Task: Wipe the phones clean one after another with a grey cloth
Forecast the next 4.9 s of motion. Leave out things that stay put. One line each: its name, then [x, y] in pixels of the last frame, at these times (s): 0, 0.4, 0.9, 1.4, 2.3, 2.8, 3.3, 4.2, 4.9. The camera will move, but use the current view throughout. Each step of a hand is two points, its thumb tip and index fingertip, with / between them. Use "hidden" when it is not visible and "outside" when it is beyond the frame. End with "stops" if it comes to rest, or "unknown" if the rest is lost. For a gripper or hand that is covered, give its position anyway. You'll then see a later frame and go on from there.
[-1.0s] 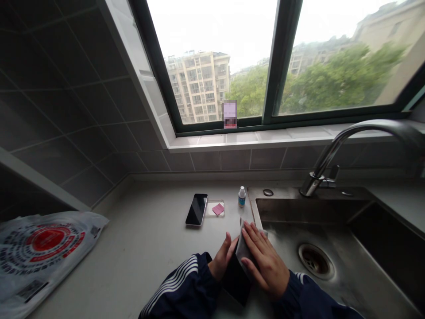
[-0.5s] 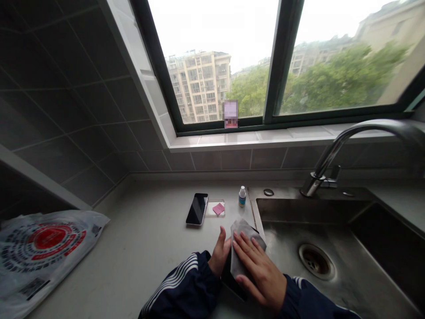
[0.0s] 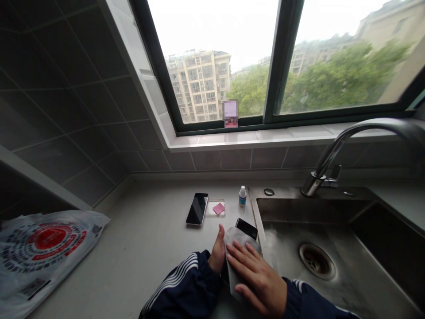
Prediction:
black smartphone: [239, 255] [240, 257] [238, 262] [235, 253] [235, 244] [234, 248] [235, 250] [238, 252] [238, 248]
grey cloth: [238, 257] [242, 252] [247, 246] [250, 243] [234, 262] [242, 252] [253, 243] [237, 258] [236, 262]
left hand: [226, 221]/[252, 229] [226, 223]/[251, 227] [226, 226]/[250, 225] [221, 221]/[246, 221] [215, 220]/[244, 224] [221, 219]/[247, 223] unknown
right hand: [238, 286]/[227, 255] [241, 275]/[230, 249] [247, 254]/[244, 229] [246, 259]/[240, 236] [238, 313]/[225, 275] [245, 278]/[233, 254] [254, 249]/[246, 228] [237, 297]/[226, 260] [234, 309]/[222, 272]

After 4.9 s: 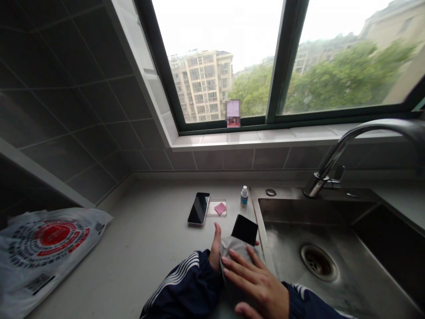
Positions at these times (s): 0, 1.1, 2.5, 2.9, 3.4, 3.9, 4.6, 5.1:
black smartphone: [240, 248] [236, 267] [243, 254] [237, 266] [237, 257] [239, 269] [239, 266] [239, 275]
grey cloth: [238, 262] [248, 248] [241, 258] [250, 247] [252, 244] [253, 248] [256, 248] [250, 251]
left hand: [218, 222]/[256, 238] [223, 227]/[253, 230] [221, 224]/[254, 236] [226, 227]/[251, 228] [228, 223]/[251, 225] [235, 231]/[257, 232] [232, 228]/[256, 235] [235, 231]/[262, 244]
right hand: [236, 309]/[224, 272] [245, 268]/[240, 239] [239, 280]/[230, 253] [248, 258]/[243, 233] [254, 249]/[248, 228] [257, 248]/[251, 227] [261, 246]/[254, 228] [255, 254]/[245, 236]

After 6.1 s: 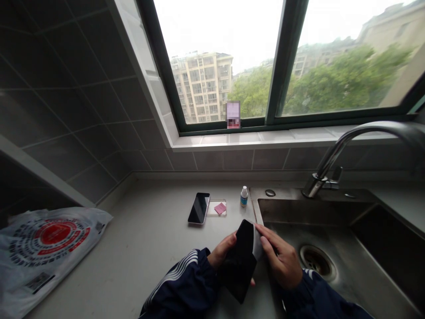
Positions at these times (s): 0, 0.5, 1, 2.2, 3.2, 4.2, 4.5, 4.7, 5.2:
black smartphone: [239, 261] [237, 253] [234, 248] [236, 239] [237, 240] [236, 241] [239, 243] [236, 241] [235, 239]
grey cloth: [257, 242] [254, 233] [245, 239] [233, 259] [236, 258] [238, 260] [240, 262] [238, 261] [238, 259]
left hand: [235, 234]/[250, 230] [228, 227]/[249, 231] [225, 220]/[244, 220] [215, 221]/[251, 236] [215, 220]/[251, 239] [215, 221]/[249, 234] [222, 222]/[255, 240] [220, 222]/[249, 235] [220, 223]/[248, 234]
right hand: [263, 240]/[255, 226] [258, 247]/[255, 223] [249, 266]/[239, 245] [236, 292]/[223, 269] [240, 283]/[227, 272] [244, 275]/[233, 264] [241, 280]/[231, 269] [242, 277]/[233, 266] [240, 275]/[232, 265]

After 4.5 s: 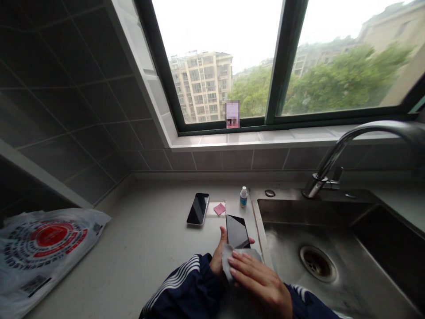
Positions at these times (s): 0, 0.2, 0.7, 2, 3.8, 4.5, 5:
black smartphone: [238, 245] [236, 242] [234, 240] [234, 241] hidden [234, 246] [239, 259]
grey cloth: [239, 264] [238, 263] [238, 261] [236, 262] [243, 256] [243, 256] [251, 247]
left hand: [222, 223]/[255, 241] [219, 223]/[248, 236] stops
right hand: [241, 283]/[231, 271] [242, 280]/[232, 268] [240, 277]/[231, 268] [238, 278]/[229, 267] [243, 269]/[234, 247] [244, 269]/[237, 244] [250, 255]/[248, 230]

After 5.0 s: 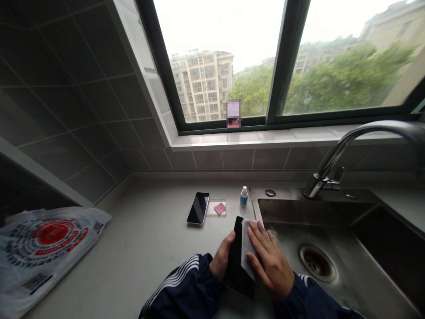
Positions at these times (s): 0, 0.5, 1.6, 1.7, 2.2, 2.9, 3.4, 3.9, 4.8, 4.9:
black smartphone: [240, 258] [235, 242] [244, 262] [241, 256] [238, 254] [241, 257] [239, 261] [242, 264] [240, 259] [241, 257]
grey cloth: [251, 246] [241, 265] [247, 256] [245, 258] [250, 251] [246, 255] [247, 245] [250, 245] [246, 245] [246, 247]
left hand: [235, 231]/[250, 225] [224, 221]/[245, 228] [234, 231]/[251, 231] [230, 224]/[252, 231] [224, 222]/[249, 227] [228, 224]/[252, 228] [231, 225]/[253, 229] [233, 228]/[252, 229] [231, 226]/[254, 229] [230, 225]/[251, 228]
right hand: [251, 254]/[249, 230] [244, 279]/[231, 261] [243, 269]/[237, 241] [241, 272]/[233, 247] [253, 256]/[243, 240] [242, 276]/[236, 246] [248, 265]/[237, 250] [248, 259]/[240, 237] [248, 265]/[240, 256] [249, 267]/[239, 259]

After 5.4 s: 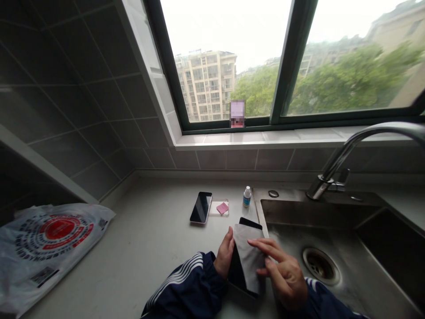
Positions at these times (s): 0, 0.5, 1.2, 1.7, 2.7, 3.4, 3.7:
black smartphone: [244, 257] [244, 258] [244, 269] [239, 247] stops
grey cloth: [250, 253] [251, 247] [251, 246] [242, 252] [238, 254] stops
left hand: [237, 227]/[249, 230] [235, 225]/[255, 235] [237, 232]/[256, 230] [227, 221]/[248, 224] [224, 219]/[249, 226] unknown
right hand: [267, 259]/[255, 276] [252, 267]/[241, 254] [248, 263]/[244, 235] [245, 296]/[231, 259] [243, 291]/[228, 266] stops

